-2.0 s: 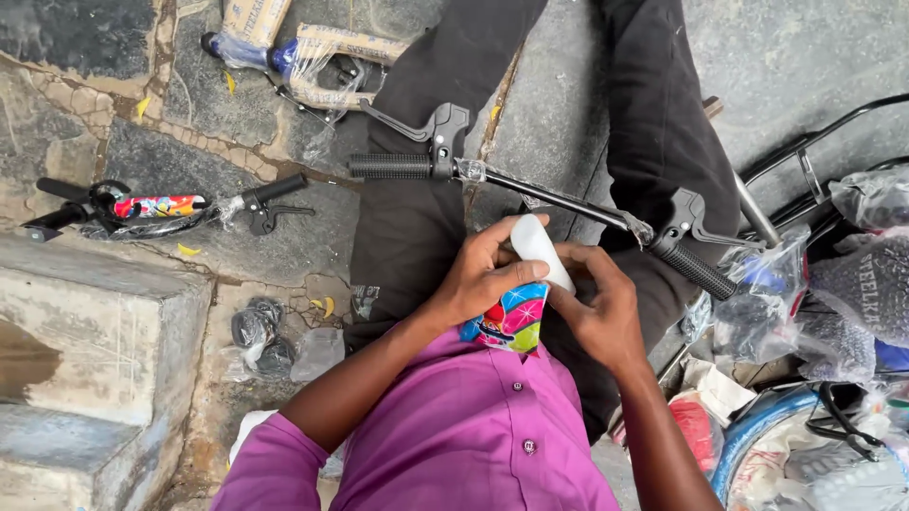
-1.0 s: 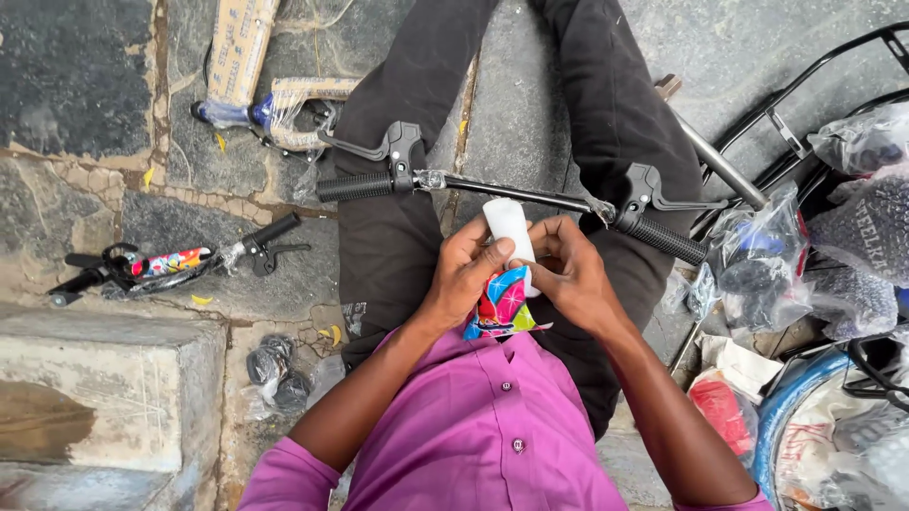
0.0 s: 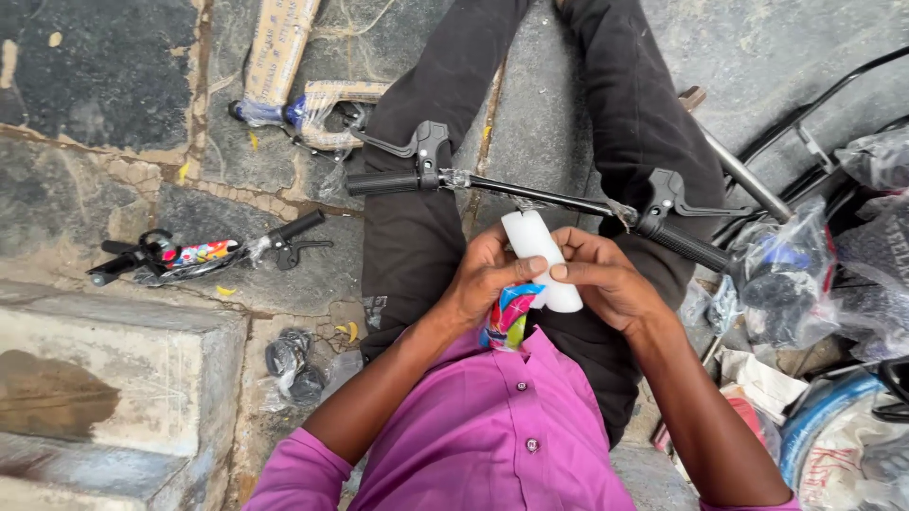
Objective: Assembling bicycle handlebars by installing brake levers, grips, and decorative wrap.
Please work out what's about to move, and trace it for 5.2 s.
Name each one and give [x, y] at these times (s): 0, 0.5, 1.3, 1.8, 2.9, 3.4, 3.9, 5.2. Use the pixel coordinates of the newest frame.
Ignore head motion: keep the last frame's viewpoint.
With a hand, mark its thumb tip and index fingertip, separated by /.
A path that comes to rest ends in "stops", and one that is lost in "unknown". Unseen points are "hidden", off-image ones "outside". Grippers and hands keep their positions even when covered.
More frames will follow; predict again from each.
white foam pad: [541, 260] [547, 206] [551, 185] [554, 200] [554, 200] hidden hidden hidden
colorful decorative wrap: [510, 315] [515, 285] [514, 249] [563, 279] [562, 269] [558, 212] [526, 211] [538, 198]
left hand: [539, 261]/[543, 236] [542, 219]/[546, 207] [475, 197]/[515, 205] [563, 221]/[560, 228] [551, 288]/[560, 269] [517, 217]/[514, 227] [490, 216]/[506, 215] [534, 198]/[534, 188]
right hand: [558, 265]/[544, 247] [560, 204]/[553, 182] [563, 216]/[572, 199] [584, 282]/[576, 262] [642, 254]/[591, 240] [619, 199]/[634, 180] [544, 191]/[556, 190] [565, 196]/[559, 184]

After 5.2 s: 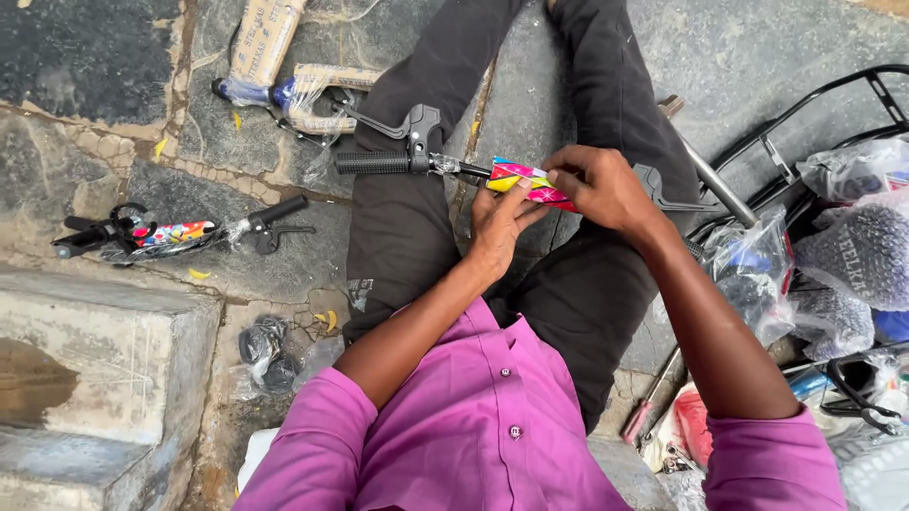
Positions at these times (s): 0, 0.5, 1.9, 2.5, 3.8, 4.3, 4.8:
black handlebar with brake levers: [528, 187] [528, 187] [528, 187] [525, 178] outside [672, 13] [637, 148]
colorful decorative wrap: [528, 183] [532, 186] [520, 188] [526, 175] outside outside [666, 139]
left hand: [524, 183]/[523, 174] [513, 178]/[526, 177] [535, 210]/[543, 221] [518, 178]/[538, 174] outside outside [462, 101]/[476, 122]
right hand: [555, 180]/[550, 169] [558, 178]/[551, 173] [548, 203]/[554, 182] [549, 205]/[558, 187] unknown

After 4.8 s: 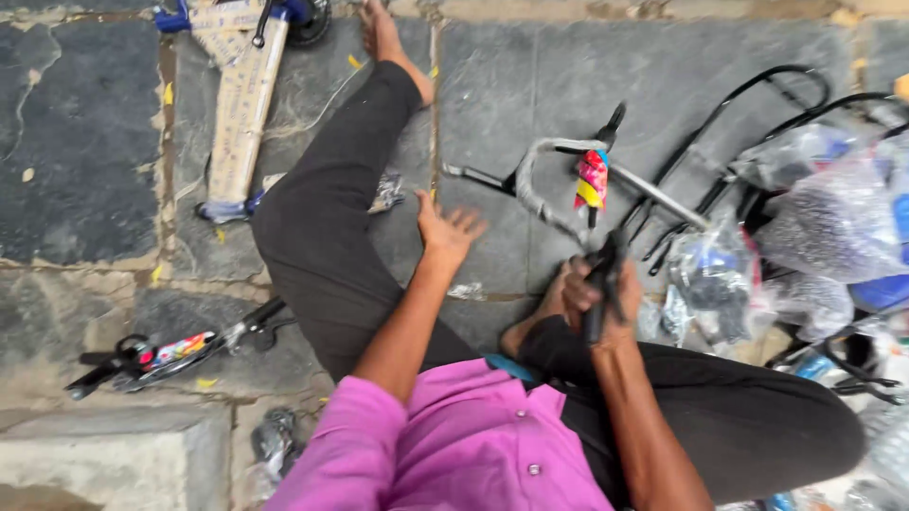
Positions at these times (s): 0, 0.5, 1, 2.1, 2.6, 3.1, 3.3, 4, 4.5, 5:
black handlebar with brake levers: [571, 192] [561, 200] [509, 179] [515, 235] [514, 236] [514, 230] [513, 227] [512, 224] [501, 222] [521, 177]
colorful decorative wrap: [592, 179] [575, 205] [530, 181] [540, 227] [544, 225] [542, 219] [540, 216] [537, 216] [532, 216] [552, 206]
long silver stem bolt: hidden [497, 229] [493, 186] [484, 230] [486, 232] [484, 228] [484, 226] [483, 226] [559, 257] [610, 267]
left hand: [423, 183]/[445, 194] [386, 146]/[411, 160] [397, 160]/[415, 170] [409, 192]/[424, 196] [410, 195]/[421, 196] [410, 190]/[418, 193] [410, 186]/[419, 191] [405, 190]/[420, 196] [519, 202]/[506, 204] [555, 249]/[550, 228]
right hand: [623, 253]/[586, 260] [698, 171]/[605, 183] [508, 187]/[494, 187] [492, 218]/[487, 231] [497, 218]/[493, 224] [495, 219]/[491, 220] [493, 220]/[494, 212] [490, 219]/[490, 217] [591, 271]/[585, 277] outside

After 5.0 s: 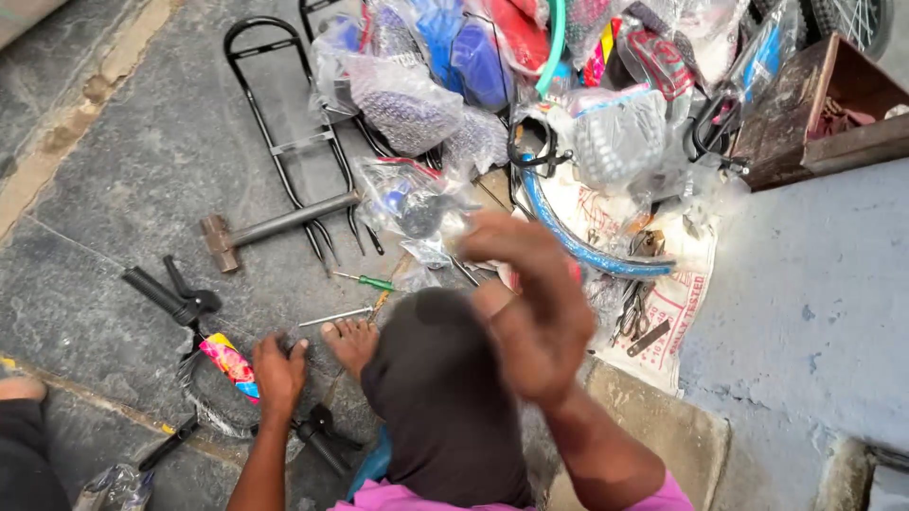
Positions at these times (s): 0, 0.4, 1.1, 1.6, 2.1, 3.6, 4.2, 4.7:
red water bottle: [565, 270] [565, 270] [619, 180] [256, 455] outside outside outside outside
black bottle cap: hidden [609, 223] [572, 227] [205, 455] [251, 499] outside outside outside
clear plastic bottle bag: hidden [571, 224] [613, 186] [268, 388] [271, 505] outside outside outside
left hand: [306, 344]/[283, 335] [304, 360]/[284, 351] [198, 352]/[190, 343] outside/[222, 428] outside/[221, 510] outside outside outside
right hand: [475, 273]/[465, 235] [417, 345]/[411, 356] [604, 186]/[626, 166] [348, 413]/[326, 336] outside/[259, 478] outside/[243, 500] outside outside

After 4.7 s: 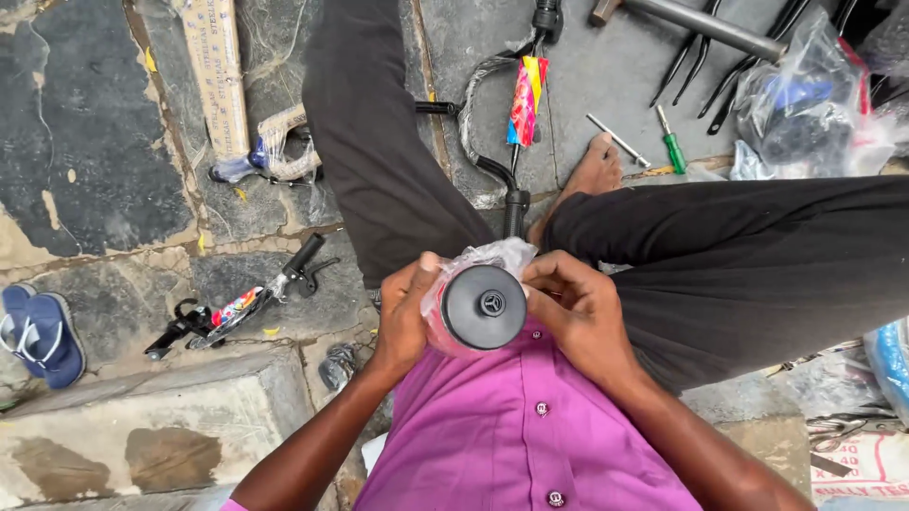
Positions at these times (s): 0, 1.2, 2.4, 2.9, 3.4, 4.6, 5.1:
red water bottle: [462, 315] [497, 253] [742, 112] [687, 117] [713, 148] [590, 188] [605, 86]
black bottle cap: [484, 307] [572, 268] [763, 171] [740, 171] [738, 224] [657, 209] [742, 190]
clear plastic bottle bag: [476, 281] [482, 250] [667, 38] outside hidden hidden hidden
left hand: [430, 261]/[454, 283] [468, 195]/[488, 214] [605, 90]/[632, 77] [302, 26]/[276, 2] [736, 176]/[818, 33] [579, 119]/[575, 144] [605, 52]/[582, 42]
right hand: [526, 290]/[522, 282] [520, 315]/[519, 261] [714, 167]/[796, 141] [697, 169]/[755, 144] [779, 184]/[728, 173] [628, 212]/[648, 181] [692, 211]/[730, 154]

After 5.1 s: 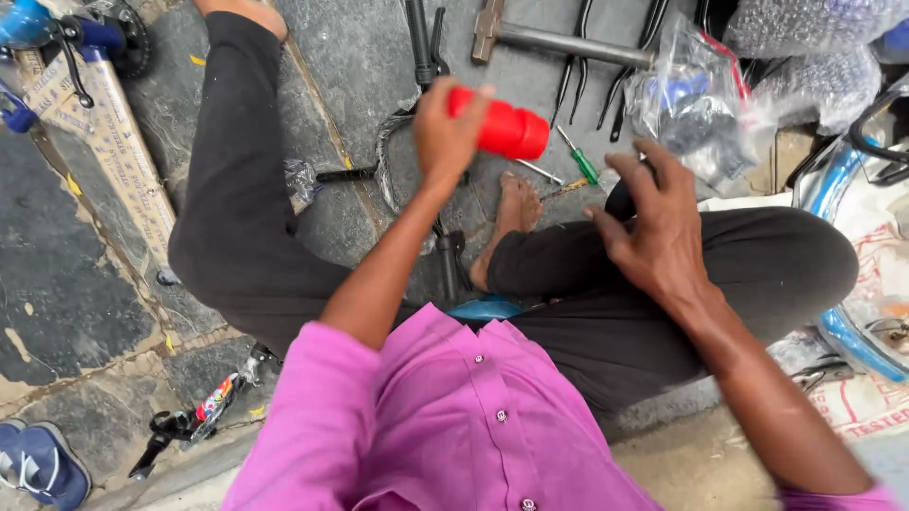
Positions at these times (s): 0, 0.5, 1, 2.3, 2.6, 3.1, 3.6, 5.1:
red water bottle: [497, 125] [518, 112] [504, 200] [383, 306] [425, 300] hidden hidden hidden
black bottle cap: [625, 199] [681, 159] [586, 212] [471, 294] [498, 290] hidden hidden hidden
black double-ring holder clamp: [493, 134] [493, 134] [493, 134] [493, 134] [493, 134] [493, 134] [493, 134] [438, 180]
left hand: [488, 97]/[467, 92] [548, 128]/[528, 89] [453, 154]/[459, 162] [337, 299]/[343, 280] [379, 278]/[385, 273] [349, 232]/[357, 229] [435, 189]/[410, 174] [436, 187]/[435, 175]
right hand: [592, 225]/[604, 171] [635, 175]/[681, 120] [566, 251]/[583, 176] [457, 265]/[449, 258] [465, 265]/[461, 287] [765, 76]/[729, 42] [463, 177]/[477, 159] [439, 193]/[434, 167]

